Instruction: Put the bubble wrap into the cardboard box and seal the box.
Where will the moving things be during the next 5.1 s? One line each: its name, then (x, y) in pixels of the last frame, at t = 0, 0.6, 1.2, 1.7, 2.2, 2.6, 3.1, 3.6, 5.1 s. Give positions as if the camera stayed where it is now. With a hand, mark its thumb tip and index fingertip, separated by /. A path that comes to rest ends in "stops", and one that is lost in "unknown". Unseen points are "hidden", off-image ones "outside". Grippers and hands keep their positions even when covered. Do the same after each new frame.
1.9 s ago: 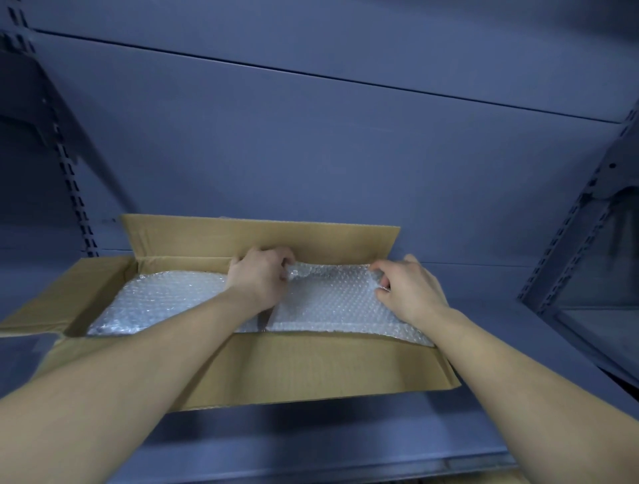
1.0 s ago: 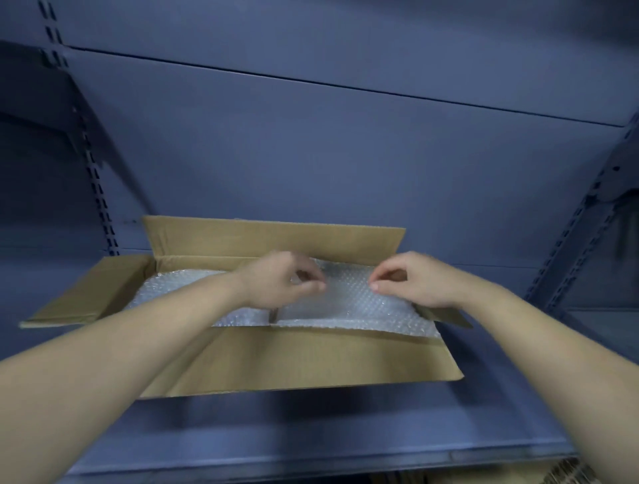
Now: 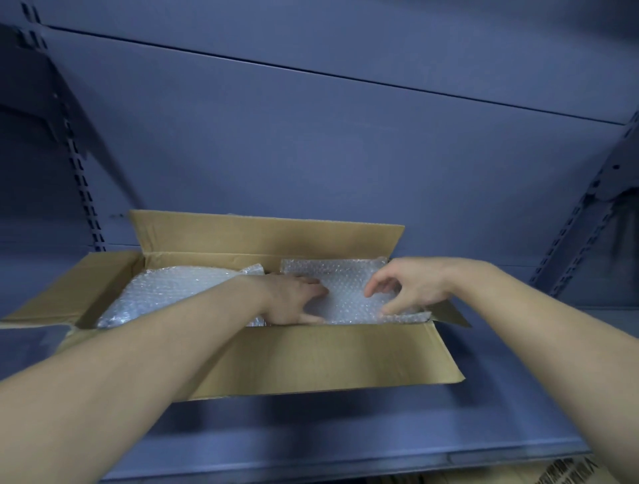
clear bubble wrap sheet: (347, 294) (346, 296) (346, 298) (345, 298) (344, 299) (344, 298) (343, 297) (340, 302) (334, 301)
left hand: (326, 320)/(328, 287) (324, 322)/(329, 287) (321, 316)/(337, 284) (320, 320)/(337, 282) (293, 309)/(324, 278) (295, 325)/(321, 275) (315, 318)/(321, 263) (318, 332)/(333, 276) (310, 326)/(318, 276)
right hand: (377, 314)/(363, 295) (380, 325)/(354, 286) (385, 322)/(348, 287) (384, 324)/(347, 281) (396, 311)/(354, 276) (392, 319)/(360, 273) (387, 317)/(364, 261) (345, 315)/(346, 269) (344, 282)/(361, 272)

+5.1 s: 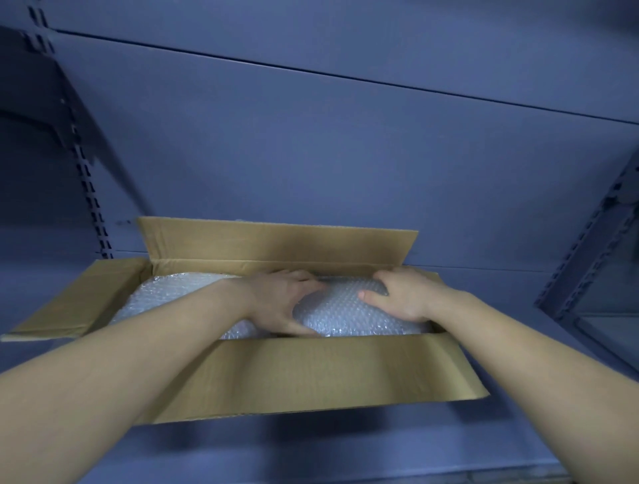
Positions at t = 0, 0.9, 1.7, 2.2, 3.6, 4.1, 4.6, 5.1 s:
clear bubble wrap sheet: (346, 309) (338, 310) (341, 307) (363, 304) (338, 309) stops
clear bubble wrap sheet: (182, 292) (182, 292) (189, 300) (220, 312) (211, 310) (210, 311) (209, 312) (185, 329)
left hand: (322, 337)/(329, 283) (318, 334)/(329, 290) (267, 303)/(273, 288) (220, 299)/(220, 283) (220, 315)/(232, 287) (238, 314)/(253, 287) (224, 301)/(237, 281) (191, 312)/(206, 284)
right hand: (357, 290)/(373, 279) (344, 297)/(348, 284) (306, 308)/(305, 288) (251, 288)/(257, 281) (311, 301)/(308, 285) (342, 296)/(348, 282) (345, 297)/(345, 278) (353, 302)/(350, 285)

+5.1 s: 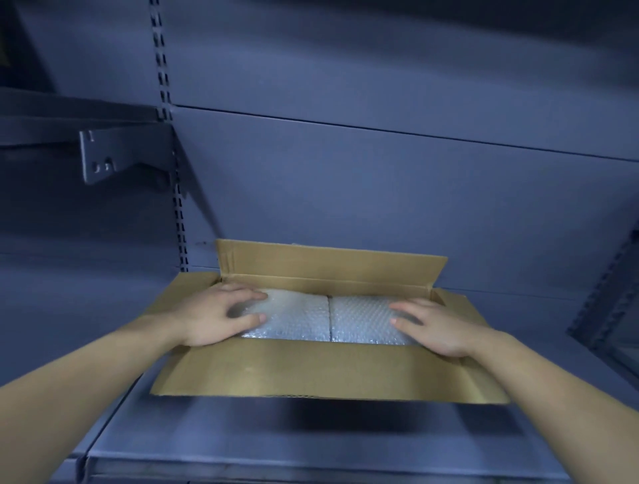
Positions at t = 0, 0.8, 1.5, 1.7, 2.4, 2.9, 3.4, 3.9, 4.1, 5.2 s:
left hand: (265, 316)/(268, 296) (197, 312)/(181, 290) (241, 312)/(245, 271) (238, 311)/(242, 273) (193, 288)/(187, 254) (246, 279)/(239, 240) (275, 316)/(261, 298) (273, 316)/(269, 288) (272, 316)/(270, 290) (292, 278)/(283, 254)
right hand: (390, 317)/(387, 303) (443, 326)/(453, 316) (445, 324)/(474, 315) (448, 326)/(471, 317) (413, 296)/(415, 277) (366, 286)/(374, 259) (378, 290)/(385, 267) (458, 328)/(481, 323) (459, 328)/(486, 315) (478, 317)/(475, 292)

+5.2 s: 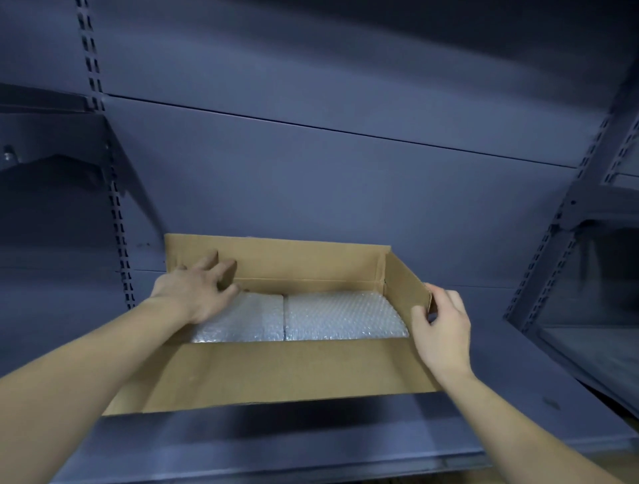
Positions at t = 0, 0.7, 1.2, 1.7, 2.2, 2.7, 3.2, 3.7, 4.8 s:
left hand: (243, 278)/(235, 254) (235, 295)/(230, 272) (228, 393)/(243, 319) (220, 367)/(243, 308) (229, 294)/(236, 244) (232, 308)/(241, 292) (237, 320)/(241, 295) (237, 319)/(241, 286) (220, 305)/(230, 288)
right hand: (423, 307)/(420, 284) (374, 331)/(373, 328) (355, 403)/(344, 327) (367, 359)/(356, 311) (346, 309)/(355, 267) (342, 312)/(338, 291) (315, 286)/(322, 259) (290, 276)/(304, 240) (324, 310)/(324, 293)

